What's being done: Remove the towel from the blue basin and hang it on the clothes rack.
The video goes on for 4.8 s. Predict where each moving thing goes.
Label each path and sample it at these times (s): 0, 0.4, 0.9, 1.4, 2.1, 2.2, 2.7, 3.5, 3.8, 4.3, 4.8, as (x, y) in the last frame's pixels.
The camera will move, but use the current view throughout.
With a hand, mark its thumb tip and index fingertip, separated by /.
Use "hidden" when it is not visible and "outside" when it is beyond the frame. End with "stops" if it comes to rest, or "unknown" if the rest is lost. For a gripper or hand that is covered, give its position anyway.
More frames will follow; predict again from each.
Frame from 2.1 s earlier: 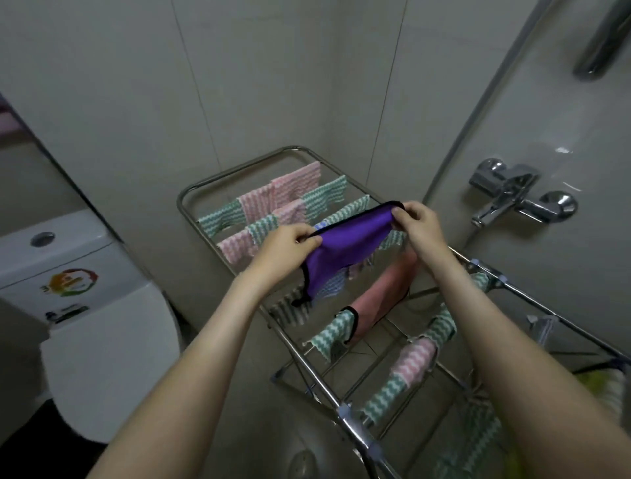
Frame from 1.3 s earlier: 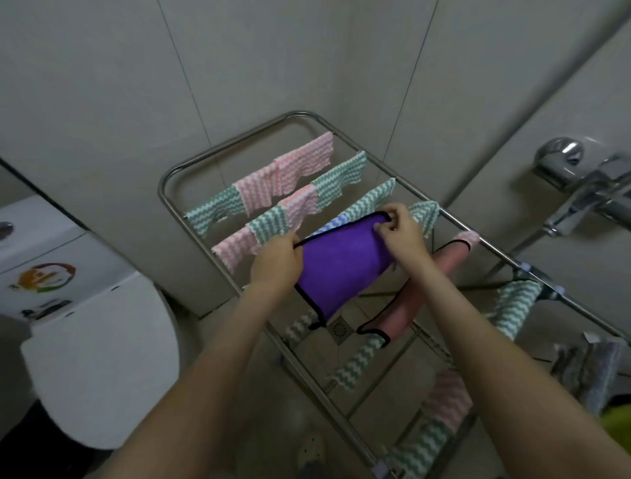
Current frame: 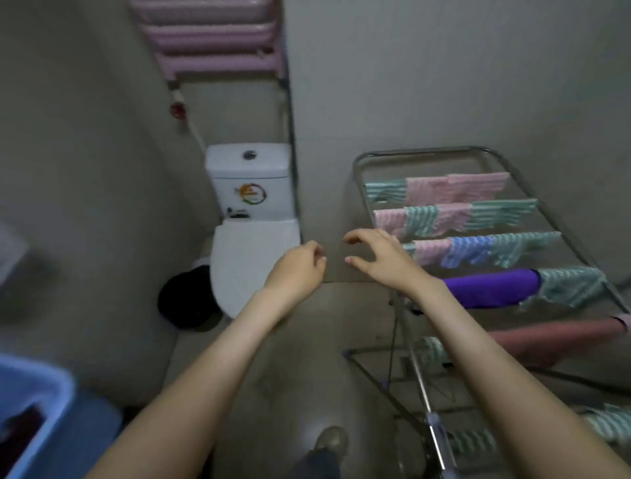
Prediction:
brown towel: hidden outside outside outside outside outside outside outside outside (396, 315) (626, 329)
left hand: (323, 253)/(322, 248) (20, 392)/(33, 382) outside outside outside outside outside outside outside (369, 285)/(360, 296) (626, 259)/outside
right hand: (345, 259)/(344, 240) (76, 367)/(65, 335) outside outside outside outside outside outside outside (458, 276)/(445, 229) outside

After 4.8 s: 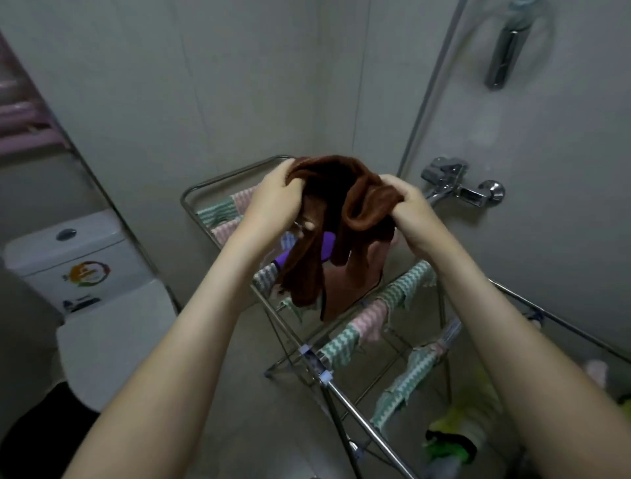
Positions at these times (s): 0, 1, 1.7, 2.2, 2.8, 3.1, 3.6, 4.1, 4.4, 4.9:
brown towel: (333, 217) (401, 240) (410, 264) (430, 272) (448, 278) (421, 289) (421, 298) (413, 291) (404, 275) (384, 265)
left hand: (295, 179)/(317, 167) (413, 161)/(420, 185) (426, 208)/(444, 205) (409, 245)/(406, 261) (421, 261)/(436, 252) (428, 242)/(441, 239) (395, 297)/(401, 279) (391, 268)/(408, 264) (394, 253)/(406, 254) (349, 236)/(353, 239)
right hand: (369, 204)/(358, 186) (444, 229)/(429, 241) (469, 213)/(459, 208) (463, 220)/(464, 191) (506, 230)/(504, 221) (470, 236)/(459, 245) (459, 232)/(450, 223) (463, 222)/(453, 228) (469, 203)/(465, 216) (417, 186)/(431, 197)

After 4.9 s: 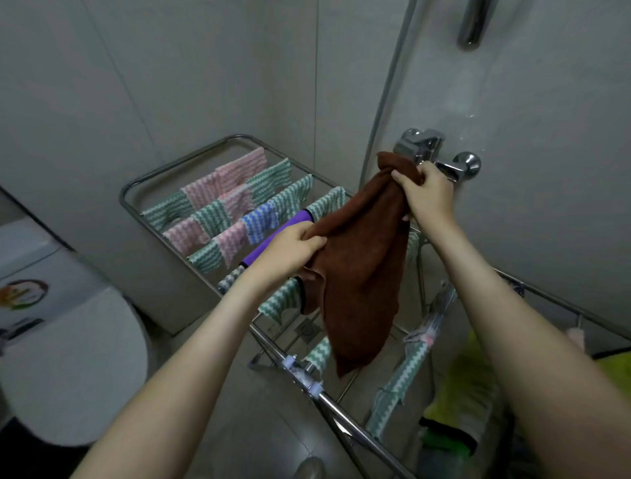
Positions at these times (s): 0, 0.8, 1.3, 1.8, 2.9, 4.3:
brown towel: (363, 262) (347, 299) (345, 300) (352, 309) (347, 313) (366, 298)
left hand: (323, 238)/(328, 242) (297, 285)/(296, 285) (298, 289)/(303, 293) (314, 298)/(308, 286) (316, 306)/(303, 309) (343, 322)/(329, 307)
right hand: (393, 171)/(409, 183) (391, 272)/(403, 260) (379, 271)/(376, 279) (377, 265)/(384, 272) (364, 281)/(370, 259) (344, 312)/(359, 313)

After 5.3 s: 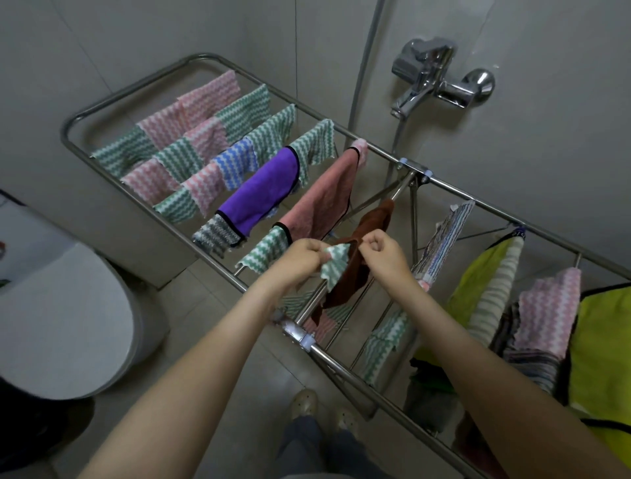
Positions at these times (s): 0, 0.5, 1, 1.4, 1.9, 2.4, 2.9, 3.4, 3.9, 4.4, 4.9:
brown towel: (359, 255) (355, 261) (350, 253) (346, 264) (340, 276) (329, 296) stops
green and white zigzag cloth: (334, 264) (268, 269) (283, 300) (278, 303) (260, 298) (298, 278) (346, 253) (393, 191) (371, 241) (361, 247) (359, 264)
left hand: (328, 257)/(334, 259) (275, 192)/(291, 221) (331, 281)/(322, 278) (321, 290)/(317, 287) (326, 296)/(297, 291) (337, 237)/(330, 234) (341, 248)/(336, 239) (343, 189)/(353, 179) (330, 274)/(334, 264) (333, 269)/(317, 274) (104, 327)/(108, 333)
right hand: (361, 244)/(362, 248) (346, 243)/(343, 246) (354, 248)/(363, 247) (352, 240)/(357, 244) (355, 243)/(368, 242) (326, 237)/(319, 239) (357, 228)/(362, 225) (415, 207)/(415, 209) (372, 278)/(363, 271) (346, 296)/(342, 294) (156, 331)/(158, 321)

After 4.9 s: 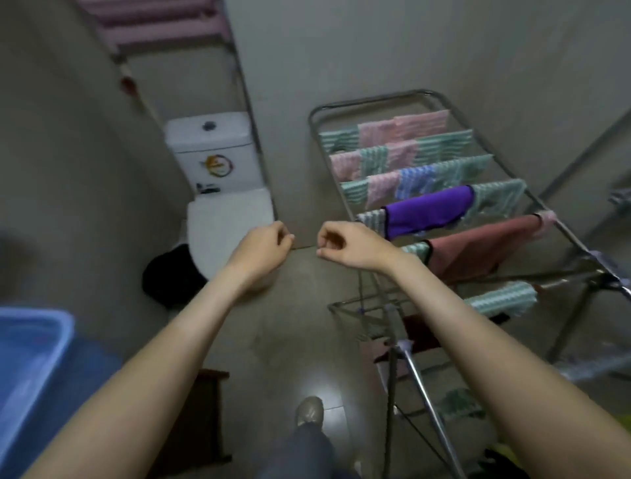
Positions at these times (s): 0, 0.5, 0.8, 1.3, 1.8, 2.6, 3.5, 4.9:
gray towel: hidden (24, 422) (24, 422) (2, 442) outside outside (511, 279) (552, 275)
left hand: (290, 234)/(287, 240) (15, 317)/(31, 320) outside outside outside outside (456, 211)/(466, 224) (473, 257)/(490, 274)
right hand: (318, 254)/(322, 249) (51, 302)/(43, 289) (11, 387)/outside outside/(1, 407) outside outside (615, 226)/(585, 227) (521, 332)/(516, 319)

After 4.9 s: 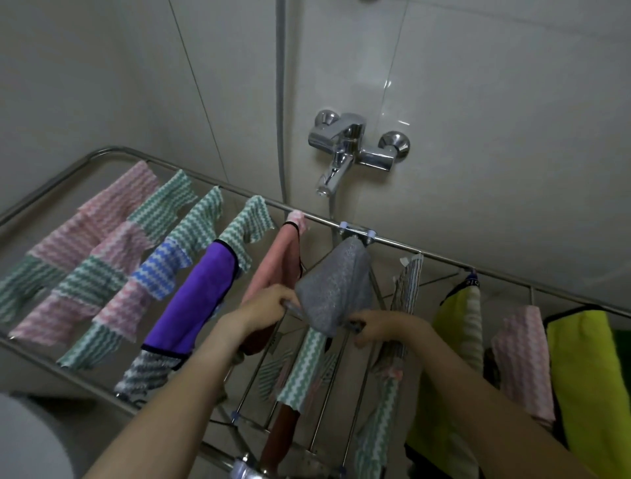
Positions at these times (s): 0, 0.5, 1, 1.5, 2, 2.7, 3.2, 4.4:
gray towel: (335, 284) (339, 286) (338, 287) (347, 267) stops
left hand: (275, 309)/(299, 311) (332, 315)/(314, 313) (329, 309)/(319, 311) (209, 366)/(211, 363) unknown
right hand: (355, 343)/(344, 326) (341, 296)/(346, 290) (338, 294)/(343, 287) (244, 359)/(245, 354) outside unknown

